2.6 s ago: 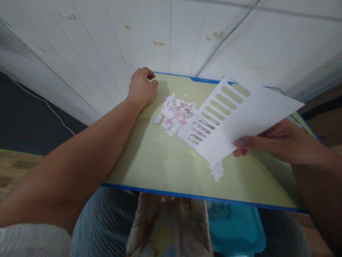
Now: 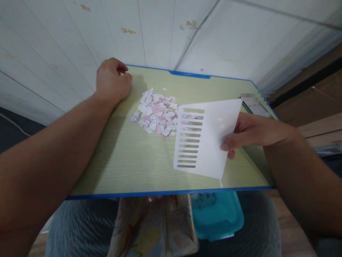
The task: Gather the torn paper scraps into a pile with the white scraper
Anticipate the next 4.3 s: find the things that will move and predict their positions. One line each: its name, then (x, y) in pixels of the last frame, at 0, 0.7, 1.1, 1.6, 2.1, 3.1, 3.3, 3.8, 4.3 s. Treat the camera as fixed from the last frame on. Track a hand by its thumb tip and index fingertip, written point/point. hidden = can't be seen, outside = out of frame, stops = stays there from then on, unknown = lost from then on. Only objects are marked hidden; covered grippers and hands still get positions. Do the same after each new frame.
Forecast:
white slotted plastic scraper: (207, 138) (205, 141) (204, 151) (205, 146) (204, 144) (203, 143) (201, 146) (204, 149) (224, 87)
right hand: (221, 154)/(219, 150) (221, 156)/(215, 152) (224, 165)/(218, 162) (224, 158)/(217, 153) (221, 160)/(215, 156) (219, 157)/(215, 153) (220, 161)/(217, 158) (222, 162)/(218, 158) (219, 105)/(226, 108)

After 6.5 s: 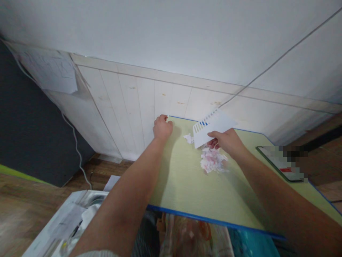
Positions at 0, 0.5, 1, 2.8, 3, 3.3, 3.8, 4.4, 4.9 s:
white slotted plastic scraper: (213, 127) (189, 136) (203, 137) (231, 149) (236, 148) (243, 147) (241, 149) (236, 152) (231, 155)
pile of torn paper scraps: (212, 158) (211, 162) (210, 163) (206, 158) (207, 158) (209, 158) (209, 158) (209, 154) (209, 151)
left hand: (168, 122)/(169, 119) (160, 118)/(159, 113) (160, 119)/(160, 114) (167, 122)/(168, 117) (167, 122)/(169, 118) (168, 120)/(167, 117) (171, 118)/(168, 117) (169, 119)/(168, 118) (172, 117)/(168, 118)
right hand: (208, 135)/(209, 139) (195, 141)/(198, 144) (203, 143)/(205, 148) (224, 161)/(233, 170) unknown

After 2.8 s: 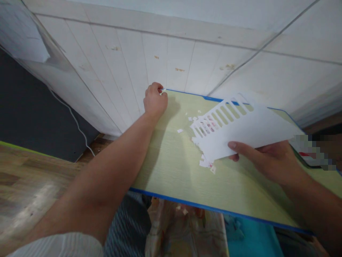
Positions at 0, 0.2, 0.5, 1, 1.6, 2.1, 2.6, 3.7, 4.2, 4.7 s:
white slotted plastic scraper: (239, 128) (245, 127) (256, 125) (254, 127) (245, 132) (237, 136) (237, 137) (256, 134) (263, 128) (269, 146)
pile of torn paper scraps: (204, 139) (205, 139) (206, 139) (206, 139) (207, 134) (207, 130) (207, 131) (206, 136) stops
left hand: (161, 96)/(162, 90) (161, 96)/(162, 91) (162, 94)/(161, 90) (165, 91)/(161, 90) (164, 93)/(161, 91) (166, 90)/(162, 91) (169, 89)/(161, 91) (172, 87)/(161, 91) (162, 93)/(161, 91) (160, 93)/(160, 89)

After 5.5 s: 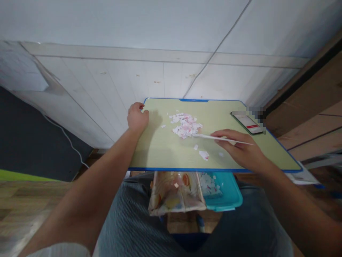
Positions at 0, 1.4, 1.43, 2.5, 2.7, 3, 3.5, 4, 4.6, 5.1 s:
white slotted plastic scraper: (222, 139) (242, 163) (242, 164) (247, 164) (245, 176) (244, 176) (246, 133) (256, 147) (225, 119) (220, 118)
left hand: (145, 112)/(145, 108) (149, 124)/(146, 123) (149, 124)/(146, 123) (149, 124)/(146, 123) (148, 124)/(145, 123) (146, 125)/(144, 122) (146, 121)/(145, 118) (151, 104)/(150, 101) (157, 106)/(156, 103) (157, 108)/(156, 103)
right hand: (217, 140)/(212, 139) (247, 162)/(238, 161) (247, 163)/(239, 161) (253, 162)/(245, 161) (256, 176)/(243, 171) (255, 174)/(242, 174) (243, 139)/(244, 140) (252, 156)/(256, 162) (216, 128)/(217, 132) (211, 126)/(214, 134)

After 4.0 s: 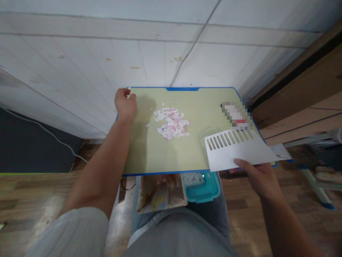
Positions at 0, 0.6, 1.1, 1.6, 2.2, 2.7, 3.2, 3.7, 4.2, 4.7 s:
white slotted plastic scraper: (238, 149) (211, 120) (206, 119) (212, 113) (220, 131) (225, 138) (233, 148) (232, 149) (228, 145) (225, 143)
left hand: (131, 97)/(130, 93) (139, 98)/(138, 95) (140, 100)/(139, 95) (140, 100)/(139, 95) (141, 100)/(139, 94) (139, 98)/(138, 96) (139, 98)/(138, 96) (140, 98)/(138, 95) (140, 99)/(137, 96) (145, 96)/(137, 97)
right hand: (232, 158)/(235, 163) (201, 129)/(203, 133) (197, 128)/(199, 134) (199, 122)/(202, 130) (212, 139)/(213, 148) (217, 147)/(217, 160) (225, 158)/(231, 163) (223, 157)/(227, 166) (220, 155)/(226, 168) (215, 152)/(220, 163)

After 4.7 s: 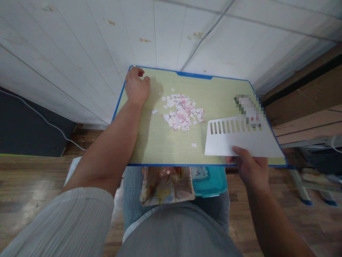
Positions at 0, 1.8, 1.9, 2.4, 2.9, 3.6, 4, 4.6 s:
white slotted plastic scraper: (242, 137) hidden (241, 110) (194, 101) (214, 92) (194, 97) (190, 101) (214, 105)
pile of torn paper scraps: (182, 112) (182, 112) (182, 112) (171, 115) (178, 113) (168, 120) (161, 122) (164, 116)
left hand: (151, 77)/(143, 77) (146, 80)/(144, 75) (146, 79)/(144, 75) (143, 77)/(141, 73) (145, 75)/(141, 73) (145, 73)/(141, 73) (145, 73)/(142, 72) (145, 70)/(141, 73)

